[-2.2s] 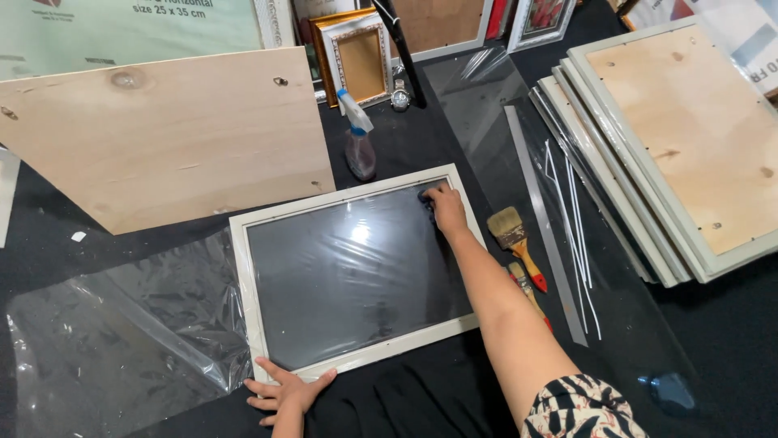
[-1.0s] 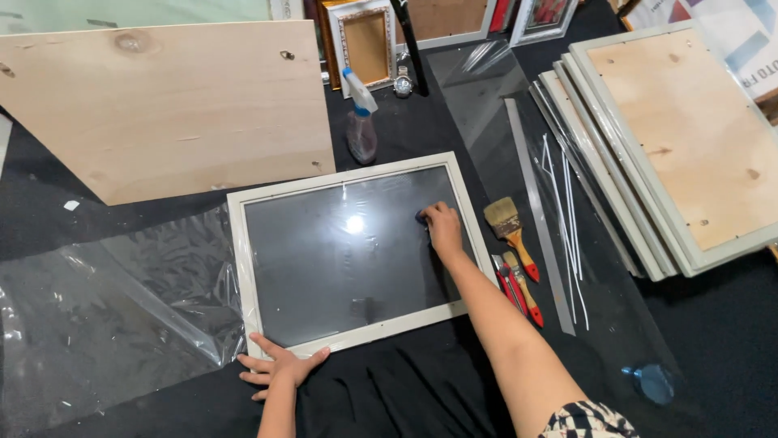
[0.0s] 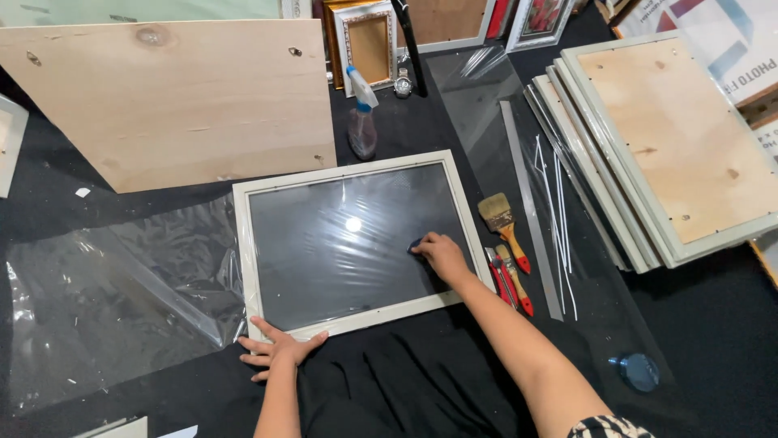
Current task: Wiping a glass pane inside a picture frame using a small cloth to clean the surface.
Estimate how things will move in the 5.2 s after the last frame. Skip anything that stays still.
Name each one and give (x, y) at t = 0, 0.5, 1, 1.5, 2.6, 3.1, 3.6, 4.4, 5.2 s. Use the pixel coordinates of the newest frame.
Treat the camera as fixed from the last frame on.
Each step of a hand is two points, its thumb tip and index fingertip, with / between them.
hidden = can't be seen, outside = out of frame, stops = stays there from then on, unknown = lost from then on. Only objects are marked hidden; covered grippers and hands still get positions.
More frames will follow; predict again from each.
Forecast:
small dark blue cloth: (418, 248) (414, 269) (388, 181) (390, 216) (376, 238) (361, 178) (367, 253) (345, 217) (345, 260)
right hand: (418, 251)/(413, 251) (416, 272)/(411, 272) (387, 181)/(383, 179) (392, 218)/(384, 216) (375, 240)/(370, 240) (365, 179)/(354, 176) (370, 257)/(360, 257) (346, 218)/(339, 218) (344, 267)/(337, 264)

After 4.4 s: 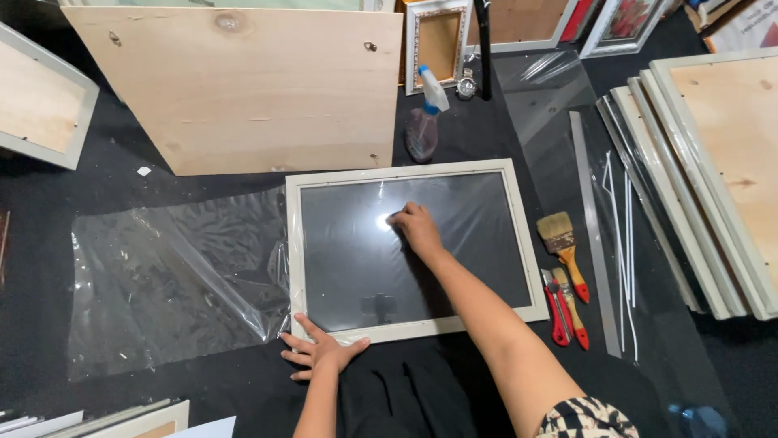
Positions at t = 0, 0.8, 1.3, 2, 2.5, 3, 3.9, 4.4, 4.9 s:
small dark blue cloth: (395, 221) (390, 266) (392, 309) (366, 192) (366, 220) (373, 307) (351, 192) (353, 241) (355, 321)
right hand: (396, 222)/(388, 222) (389, 273)/(382, 269) (394, 317)/(383, 314) (363, 192)/(360, 189) (365, 222)/(360, 219) (371, 319)/(363, 313) (354, 193)/(344, 192) (353, 245)/(346, 242) (362, 332)/(347, 326)

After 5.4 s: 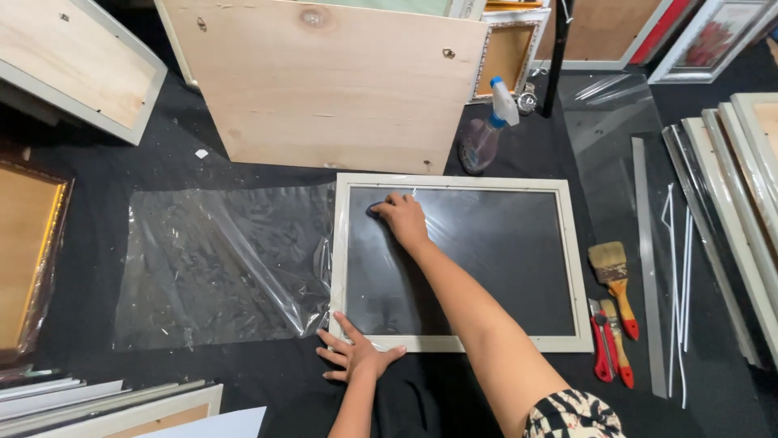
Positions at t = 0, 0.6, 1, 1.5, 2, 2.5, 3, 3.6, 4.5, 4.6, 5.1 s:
small dark blue cloth: (376, 212) (372, 252) (370, 327) (360, 219) (359, 193) (358, 281) (426, 316) (387, 313) (410, 319) (398, 317) (527, 313)
left hand: (404, 349)/(333, 316) (403, 349)/(334, 316) (383, 349)/(335, 316) (403, 350)/(334, 317) (405, 349)/(333, 316) (393, 347)/(335, 312) (403, 350)/(335, 315) (389, 343)/(337, 309) stops
right hand: (380, 212)/(372, 209) (371, 262)/(361, 252) (372, 336)/(361, 332) (361, 223)/(354, 219) (367, 197)/(351, 187) (360, 293)/(348, 283) (425, 325)/(420, 325) (389, 317)/(385, 319) (404, 327)/(404, 332) (392, 327)/(392, 332) (524, 315)/(524, 322)

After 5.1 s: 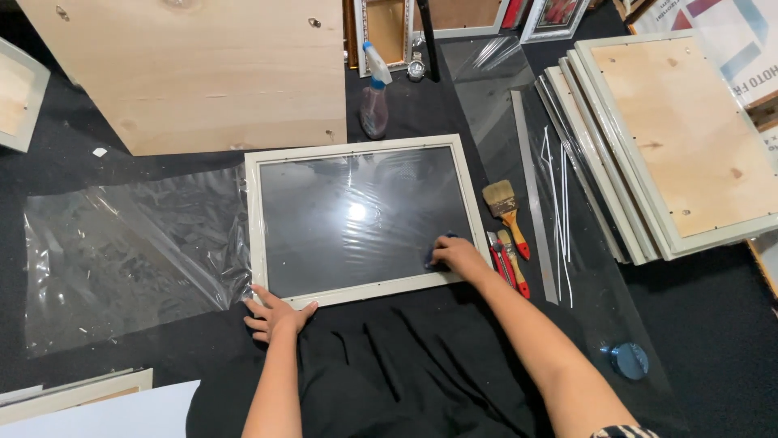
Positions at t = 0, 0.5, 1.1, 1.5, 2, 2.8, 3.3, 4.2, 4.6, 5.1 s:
small dark blue cloth: (438, 255) (426, 257) (283, 270) (394, 242) (443, 237) (285, 271) (280, 278) (457, 226) (353, 240) (299, 246)
left hand: (316, 305)/(253, 288) (318, 304)/(254, 288) (313, 307)/(255, 288) (314, 306)/(253, 289) (316, 304)/(254, 287) (310, 308)/(252, 289) (301, 311)/(250, 288) (313, 304)/(249, 288) stops
right hand: (435, 258)/(436, 264) (427, 256)/(425, 261) (277, 282)/(270, 282) (394, 251)/(385, 243) (443, 234)/(443, 228) (288, 282)/(281, 279) (277, 281)/(276, 285) (461, 228)/(458, 218) (350, 249)/(349, 240) (300, 253)/(291, 247)

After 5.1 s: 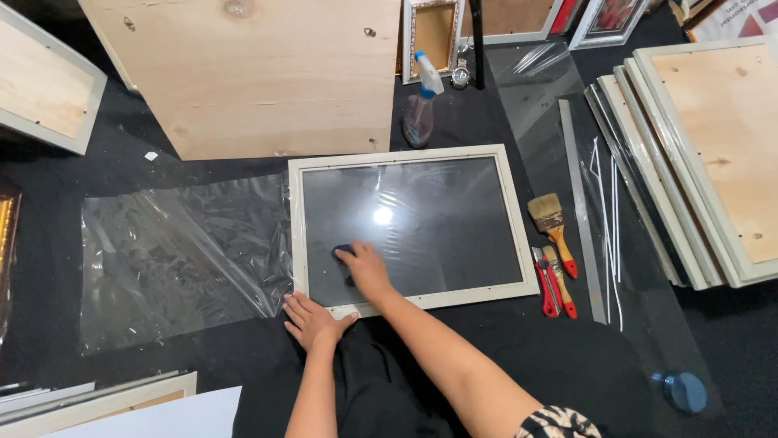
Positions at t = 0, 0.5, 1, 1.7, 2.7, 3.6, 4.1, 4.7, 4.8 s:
small dark blue cloth: (345, 253) (505, 232) (380, 239) (321, 258) (491, 223) (355, 240) (330, 257) (501, 229) (502, 228)
right hand: (346, 261)/(337, 254) (506, 233)/(506, 220) (377, 251)/(376, 237) (321, 266)/(316, 263) (493, 226)/(489, 213) (351, 252)/(353, 235) (342, 273)/(326, 252) (505, 236)/(502, 219) (505, 237)/(502, 219)

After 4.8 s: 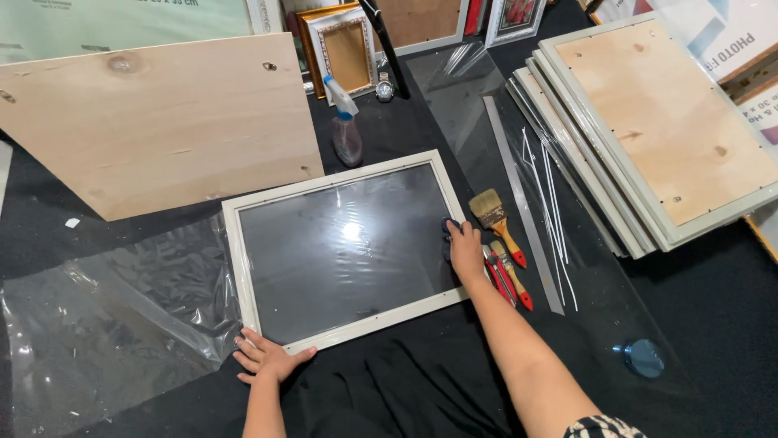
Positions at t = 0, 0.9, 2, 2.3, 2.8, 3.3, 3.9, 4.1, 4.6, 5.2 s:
small dark blue cloth: (450, 229) (257, 305) (382, 227) (281, 259) (293, 255) (440, 210) (283, 282) (285, 293) (443, 243) (272, 309)
left hand: (318, 349)/(242, 332) (298, 343)/(245, 329) (321, 348)/(245, 333) stops
right hand: (454, 237)/(448, 220) (262, 323)/(251, 309) (382, 239)/(382, 221) (283, 273)/(282, 254) (300, 266)/(290, 253) (444, 220)/(439, 203) (289, 298)/(281, 281) (295, 302)/(282, 293) (448, 256)/(443, 240) (282, 312)/(269, 314)

